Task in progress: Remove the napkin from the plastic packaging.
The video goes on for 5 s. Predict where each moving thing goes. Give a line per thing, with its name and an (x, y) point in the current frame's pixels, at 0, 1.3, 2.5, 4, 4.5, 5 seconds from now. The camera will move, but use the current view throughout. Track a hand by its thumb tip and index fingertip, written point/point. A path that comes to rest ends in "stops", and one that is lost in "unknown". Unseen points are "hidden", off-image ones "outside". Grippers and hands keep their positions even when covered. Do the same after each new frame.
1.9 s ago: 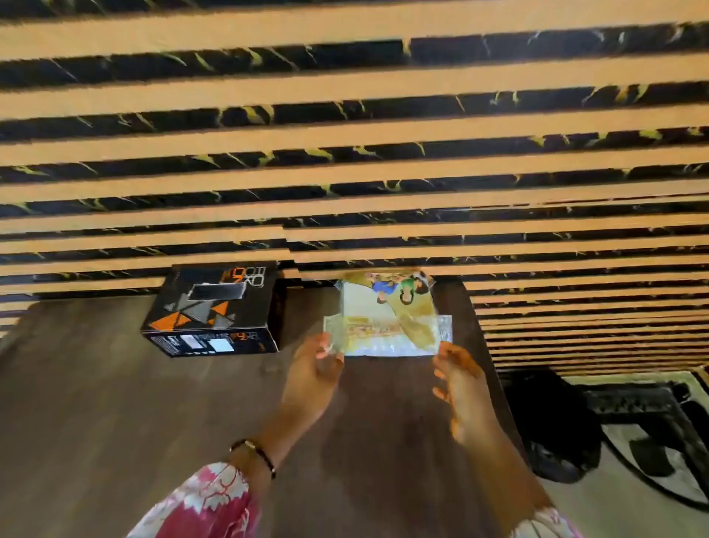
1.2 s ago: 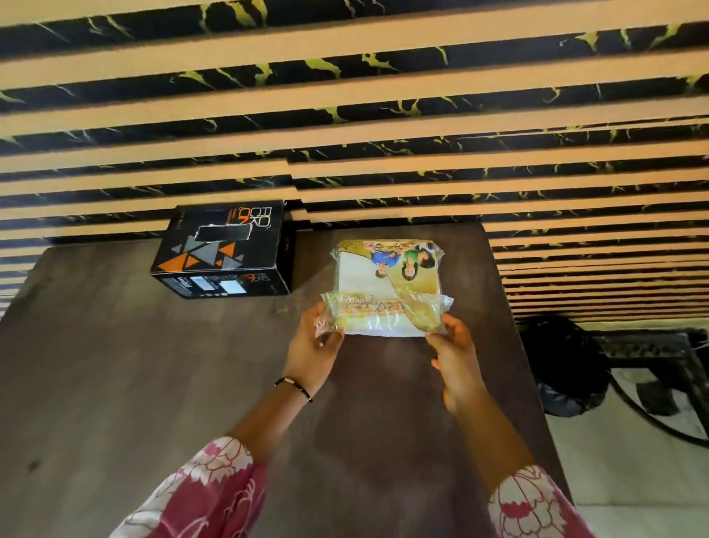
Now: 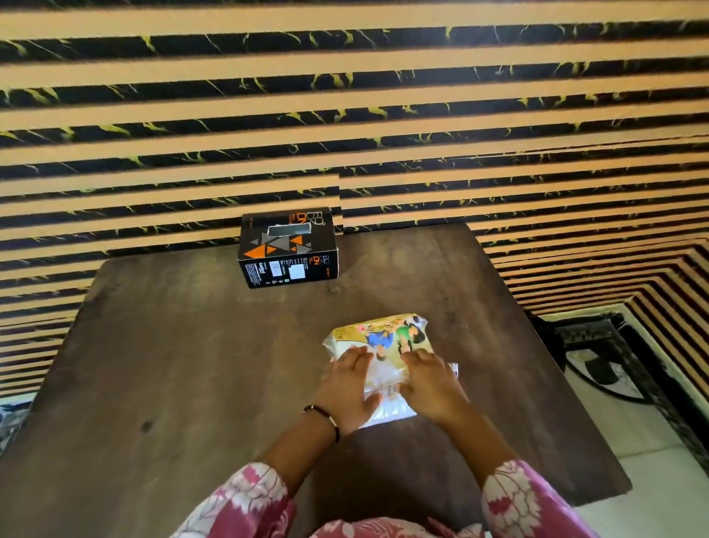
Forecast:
clear plastic packaging with yellow print: (384, 364) (391, 373) (387, 375) (408, 401) stops
white napkin stack with orange border: (384, 374) (393, 383) (390, 385) (405, 401) stops
left hand: (381, 387)/(370, 345) (391, 401)/(374, 359) (394, 399)/(375, 358) (412, 354)/(401, 309) (415, 357)/(389, 316) (417, 357)/(388, 320)
right hand: (398, 380)/(404, 347) (397, 374)/(406, 378) (408, 368)/(404, 373) (412, 377)/(421, 382) (422, 379)/(412, 376) (418, 373)/(413, 377)

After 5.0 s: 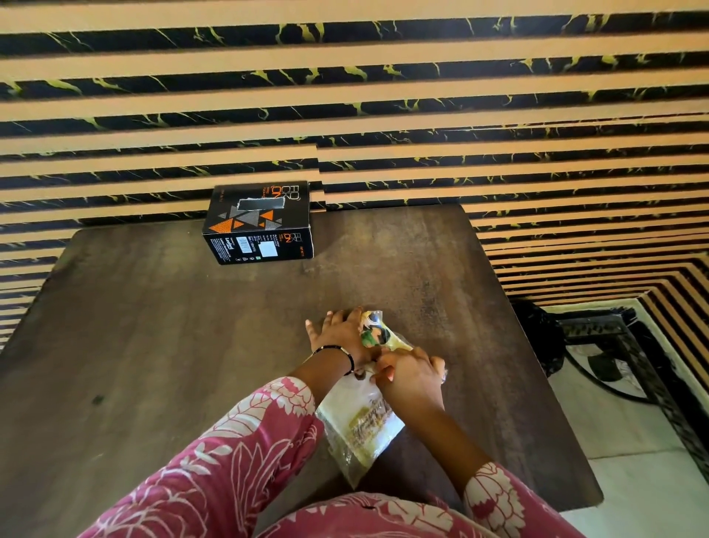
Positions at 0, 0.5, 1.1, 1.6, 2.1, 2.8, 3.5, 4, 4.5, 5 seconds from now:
clear plastic packaging with yellow print: (368, 394) (364, 390) (365, 389) (365, 353) (362, 355) (362, 355) (361, 352) (360, 355) (389, 379) (378, 376)
white napkin stack with orange border: (364, 397) (362, 393) (370, 389) (361, 346) (357, 351) (356, 350) (355, 342) (368, 349) (381, 357) (396, 384)
left hand: (383, 346)/(359, 305) (380, 347)/(357, 310) (381, 402)/(366, 357) (354, 346)/(354, 312) (409, 429)/(399, 382) (388, 388)/(385, 389) (402, 383)/(400, 378) (406, 388)/(401, 387) (358, 351)/(353, 332) (306, 343)/(306, 359)
right hand: (380, 364)/(375, 368) (381, 368)/(373, 373) (415, 384)/(409, 367) (453, 409)/(444, 420) (426, 397)/(414, 396) (406, 403)/(394, 409) (385, 368)/(372, 370) unknown

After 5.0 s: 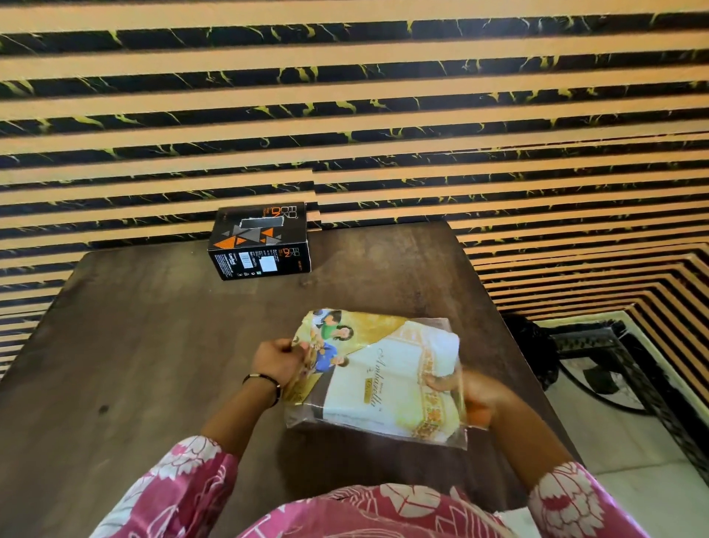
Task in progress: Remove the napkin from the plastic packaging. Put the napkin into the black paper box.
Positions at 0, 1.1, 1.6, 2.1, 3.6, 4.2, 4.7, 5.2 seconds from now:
clear plastic packaging with yellow print: (374, 375) (303, 359) (290, 380) (256, 376) (93, 422) stops
white napkin stack with orange border: (391, 377) (452, 348) (453, 358) stops
black paper box with orange triangles: (260, 241) (260, 241) (260, 241) (260, 241) (260, 241) (261, 237) (254, 295) (244, 337)
left hand: (306, 346)/(306, 360) (321, 367)/(313, 342) (304, 378)/(287, 363) (213, 418)/(197, 395) (221, 315)/(209, 285) (244, 266)/(217, 250) (225, 347)/(190, 312) (202, 391)/(182, 350)
right hand: (418, 389)/(406, 376) (458, 370)/(454, 360) (414, 429)/(414, 421) (257, 447)/(267, 414) (293, 315)/(278, 299) (288, 257)/(303, 232) (290, 340)/(303, 301) (314, 402)/(323, 363)

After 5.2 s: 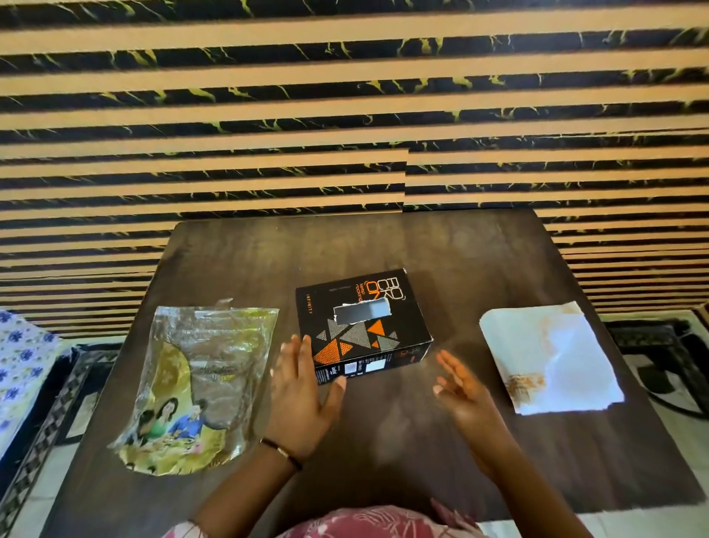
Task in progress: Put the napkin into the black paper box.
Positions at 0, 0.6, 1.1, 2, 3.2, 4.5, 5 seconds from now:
black paper box with orange triangles: (362, 324) (357, 342) (358, 347) (356, 345) (360, 349) (359, 345) (363, 351)
left hand: (345, 377)/(306, 332) (387, 343)/(364, 300) (388, 346)/(366, 304) (385, 344)/(366, 302) (417, 362)/(382, 306) (427, 390)/(392, 314) (430, 387)/(392, 311)
right hand: (433, 392)/(436, 354) (427, 377)/(421, 357) (416, 316)/(412, 290) (441, 364)/(460, 338) (419, 408)/(406, 409) (407, 302)/(400, 300) (486, 346)/(494, 327)

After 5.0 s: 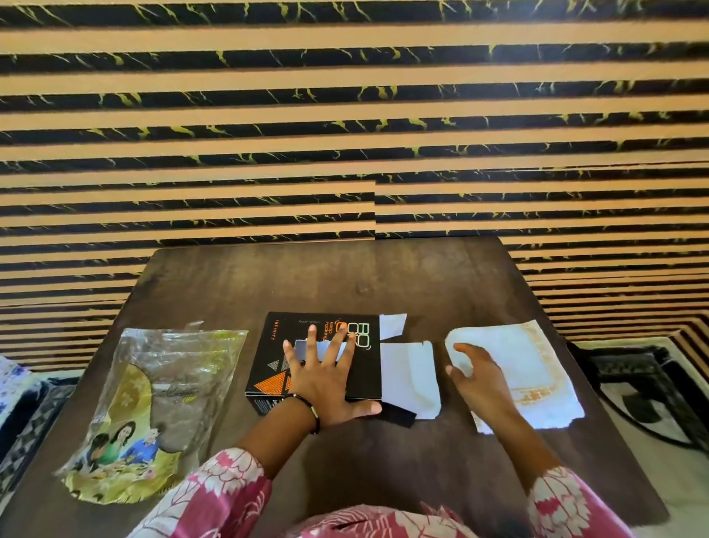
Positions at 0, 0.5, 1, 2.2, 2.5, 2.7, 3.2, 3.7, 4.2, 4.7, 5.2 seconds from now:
white napkin stack with orange border: (517, 374) (517, 373) (520, 371) (434, 350) (435, 331) (429, 336) (464, 351) (460, 369) (451, 397) (433, 364) (424, 369)
black paper box with orange triangles: (317, 364) (324, 367) (329, 371) (339, 370) (339, 370) (339, 370) (339, 370) (331, 365) (326, 364) stops
right hand: (445, 362)/(454, 344) (472, 400)/(488, 365) (485, 394)/(486, 361) (492, 340)/(484, 296) (528, 350)/(446, 362) (470, 355)/(429, 363) (493, 347)/(466, 330) (479, 376)/(469, 354) (469, 388)/(462, 364) (451, 354)/(443, 335) (446, 353)/(434, 350)

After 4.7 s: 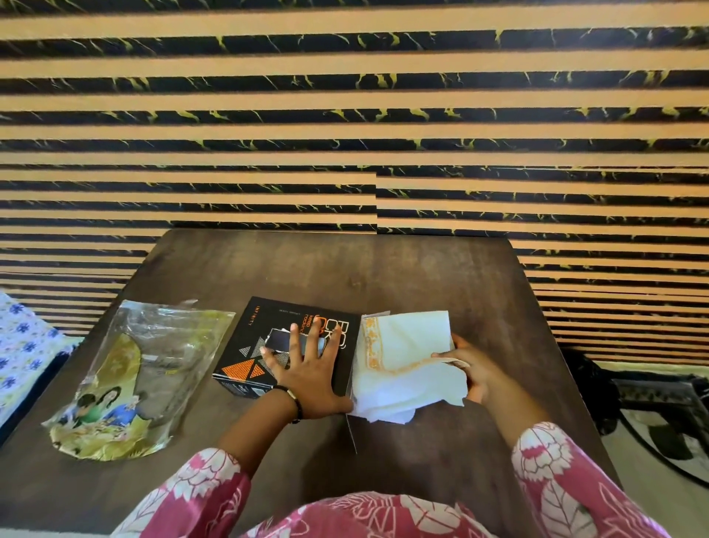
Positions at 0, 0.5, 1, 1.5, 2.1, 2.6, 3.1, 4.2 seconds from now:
white napkin stack with orange border: (407, 364) (396, 367) (396, 374) (395, 365) (388, 373) (391, 373) (385, 378) (386, 385)
left hand: (358, 401)/(337, 324) (353, 400)/(337, 324) (354, 403)/(338, 325) (352, 401)/(338, 324) (361, 364)/(337, 322) (356, 368)/(330, 323) (355, 392)/(332, 325) (364, 399)/(342, 330)
right hand: (428, 355)/(423, 335) (424, 354)/(412, 349) (419, 373)/(424, 352) (410, 361)/(405, 356) (412, 365)/(421, 339) (420, 375)/(416, 356) (409, 374)/(405, 356) (413, 397)/(412, 391)

